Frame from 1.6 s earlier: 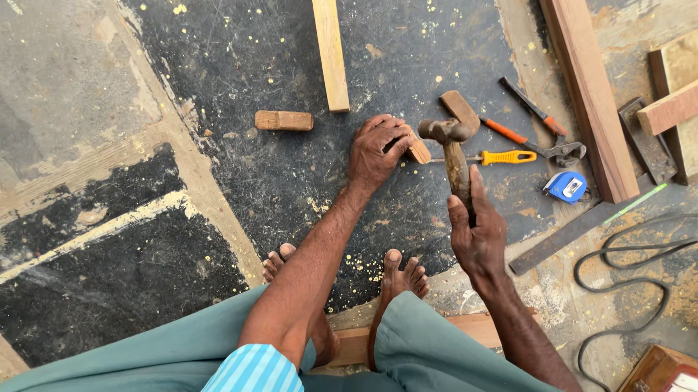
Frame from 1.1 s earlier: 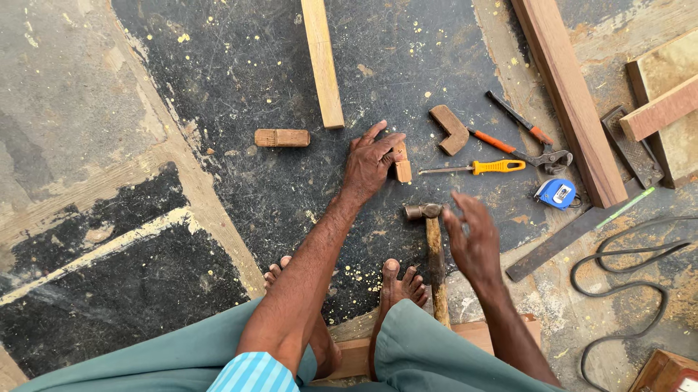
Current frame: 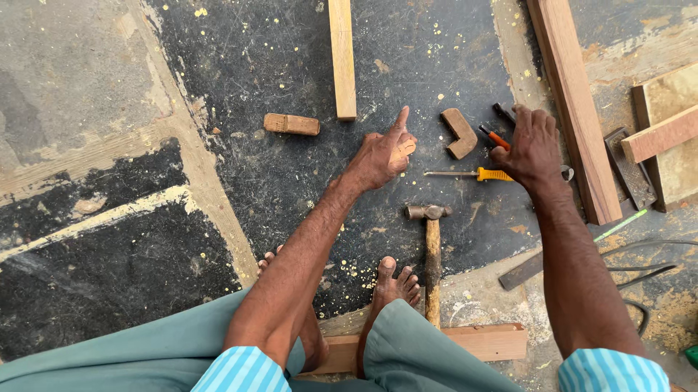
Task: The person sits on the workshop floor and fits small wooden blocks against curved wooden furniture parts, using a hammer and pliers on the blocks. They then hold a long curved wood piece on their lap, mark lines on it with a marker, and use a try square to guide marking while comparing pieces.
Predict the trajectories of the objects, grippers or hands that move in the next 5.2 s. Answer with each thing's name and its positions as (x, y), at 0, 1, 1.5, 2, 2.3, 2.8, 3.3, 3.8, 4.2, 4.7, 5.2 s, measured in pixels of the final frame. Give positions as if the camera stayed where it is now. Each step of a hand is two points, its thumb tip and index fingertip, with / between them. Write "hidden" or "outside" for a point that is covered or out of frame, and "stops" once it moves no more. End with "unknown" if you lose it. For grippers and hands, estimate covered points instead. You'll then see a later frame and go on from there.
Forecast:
ball-peen hammer with wooden handle: (433, 253) (433, 253) (433, 253) (433, 253) (433, 253) (433, 253) (433, 253) (433, 253) (459, 257) (483, 111) (496, 97)
orange-handled pincers: (517, 139) (549, 128) (556, 152) (565, 161) (582, 171) (589, 192) (595, 160) (578, 249) (577, 235) stops
small light wooden block: (405, 146) (444, 158) (451, 169) (451, 172) (461, 175) (461, 184) (476, 192) (440, 148) (413, 100) (428, 92) (432, 86)
left hand: (402, 162)/(400, 106) (453, 163)/(446, 153) (461, 175)/(451, 162) (458, 182)/(452, 170) (467, 181)/(461, 165) (466, 191)/(466, 165) (457, 203)/(463, 152) (432, 173)/(433, 143) (418, 125)/(408, 89) (414, 99)/(421, 77) (422, 95)/(426, 74)
right hand: (498, 153)/(519, 110) (583, 146)/(657, 56) (627, 154)/(630, 124) (678, 151)/(658, 111) outside (678, 189)/(680, 170) (677, 148)/(678, 131) (514, 223)/(550, 201) (449, 275)/(461, 259) (478, 149)/(500, 110) (485, 142)/(510, 100)

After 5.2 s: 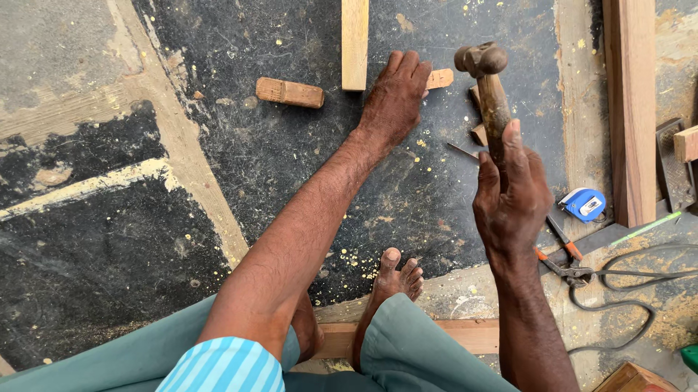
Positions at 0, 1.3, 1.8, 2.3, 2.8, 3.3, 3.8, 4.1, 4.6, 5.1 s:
ball-peen hammer with wooden handle: (494, 114) (471, 121) (475, 130) (475, 198) (441, 260) stops
orange-handled pincers: (556, 250) (556, 250) (556, 250) (556, 250) (552, 258) (531, 162) (507, 158) (513, 161) (515, 162) (511, 153)
small light wooden block: (433, 81) (428, 80) (428, 80) (428, 84) (419, 143) (420, 146) (414, 151) (421, 153) (415, 151) (413, 150)
left hand: (421, 89)/(428, 67) (414, 91)/(423, 71) (411, 93)/(422, 70) (411, 102)/(418, 81) (413, 146)/(411, 126) (402, 156)/(420, 133) (396, 155)/(412, 142) (409, 155)/(418, 147) (392, 160)/(417, 140) (394, 158)/(417, 139)
right hand: (478, 154)/(507, 120) (472, 157)/(491, 124) (472, 159)/(497, 128) (463, 215)/(486, 182) (524, 252)/(551, 214) (567, 165)/(596, 141) (545, 155)/(574, 123) (567, 160)/(590, 121) (558, 165)/(580, 111) (560, 149)/(564, 109)

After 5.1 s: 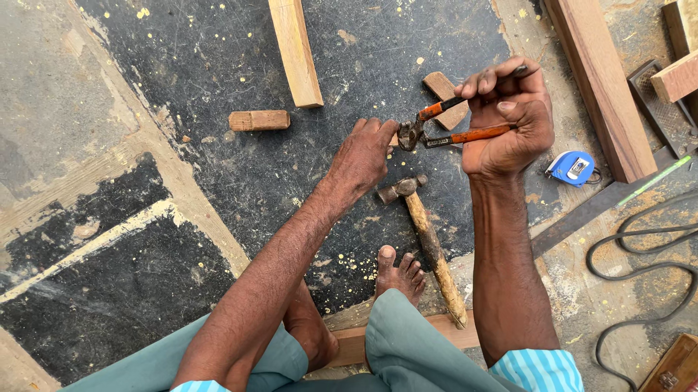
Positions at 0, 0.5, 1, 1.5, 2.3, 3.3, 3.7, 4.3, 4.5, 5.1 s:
orange-handled pincers: (460, 118) (463, 115) (513, 144) (483, 264) stops
yellow-handled file: (473, 148) (473, 148) (473, 148) (473, 148) (404, 203) (391, 182) (399, 202) (408, 198) (394, 200) (394, 196)
small light wooden block: (393, 139) (392, 139) (389, 150) (378, 165) (381, 177) (374, 177) stops
left hand: (376, 151)/(394, 128) (378, 150)/(393, 128) (380, 164)/(388, 144) (380, 176)/(370, 158) (386, 189)/(375, 179) (383, 187)/(370, 182) (377, 184)/(362, 172) (374, 183)/(367, 163) (373, 180)/(366, 167) (379, 185)/(370, 169)
right hand: (509, 104)/(503, 65) (509, 99)/(508, 65) (579, 112)/(582, 108) (470, 181)/(491, 150) (403, 214)/(404, 193) (403, 204)/(395, 186) (396, 205)/(390, 190) (406, 199)/(402, 184) (394, 200)/(387, 182) (387, 203)/(387, 182)

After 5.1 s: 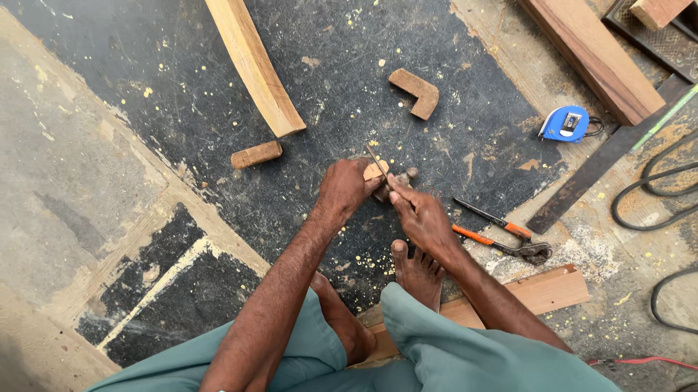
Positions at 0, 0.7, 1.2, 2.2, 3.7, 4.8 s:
yellow-handled file: (394, 188) (387, 176) (384, 172) (401, 189) (393, 176) (404, 197)

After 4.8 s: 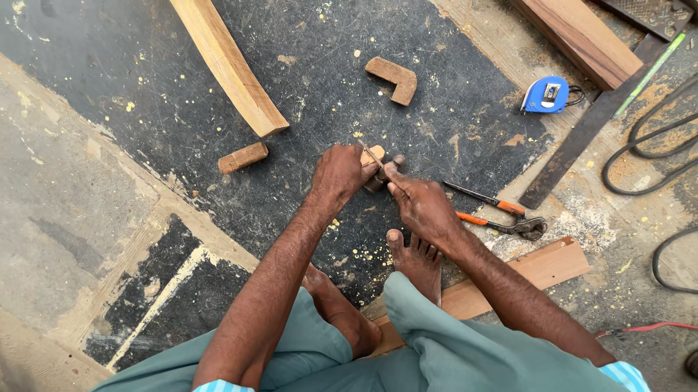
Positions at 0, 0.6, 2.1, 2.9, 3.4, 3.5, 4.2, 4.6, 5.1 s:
yellow-handled file: (394, 183) (396, 182) (393, 184) (390, 177) (506, 114) stops
small light wooden block: (370, 157) (370, 157) (368, 153) (365, 149) (375, 144) (380, 139) hidden hidden (288, 88)
left hand: (380, 165)/(359, 159) (378, 164)/(358, 161) (375, 158)/(351, 158) (370, 157)/(348, 159) (389, 157)/(371, 150) (382, 152)/(368, 145) (212, 70)/(214, 58) (61, 205)/(68, 165) (224, 216)/(234, 193)
right hand: (392, 185)/(388, 163) (390, 178)/(385, 161) (388, 187)/(382, 167) (376, 174)/(370, 157) (445, 141)/(450, 106) (396, 148)/(386, 115) unknown

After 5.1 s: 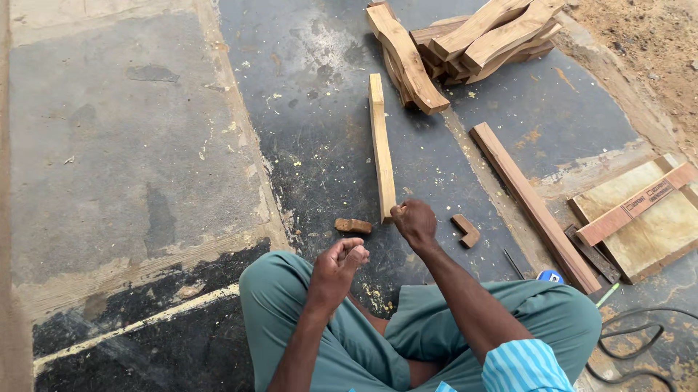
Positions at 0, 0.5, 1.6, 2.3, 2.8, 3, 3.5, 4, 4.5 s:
small light wooden block: (398, 211) hidden (426, 255) (415, 311) (479, 338) (468, 337) (458, 302) (463, 267) hidden
long curved pale wood piece: (382, 149) (382, 158) (406, 245) (394, 262) (380, 253) (381, 253) (403, 255) (361, 320) (401, 262)
left hand: (361, 250)/(363, 243) (355, 222)/(356, 226) (400, 284)/(396, 279) (393, 326)/(417, 330) (385, 319)/(411, 325) (390, 315)/(419, 325) (412, 323)/(410, 326) (316, 274)/(364, 281) (393, 295)/(407, 313)
right hand: (389, 211)/(402, 217) (375, 225)/(388, 233) (433, 252)/(422, 245) (408, 321)/(408, 302) (479, 340)/(479, 326) (476, 334)/(469, 330) (430, 278)/(433, 279) (442, 264)/(414, 259) (420, 238)/(388, 221)

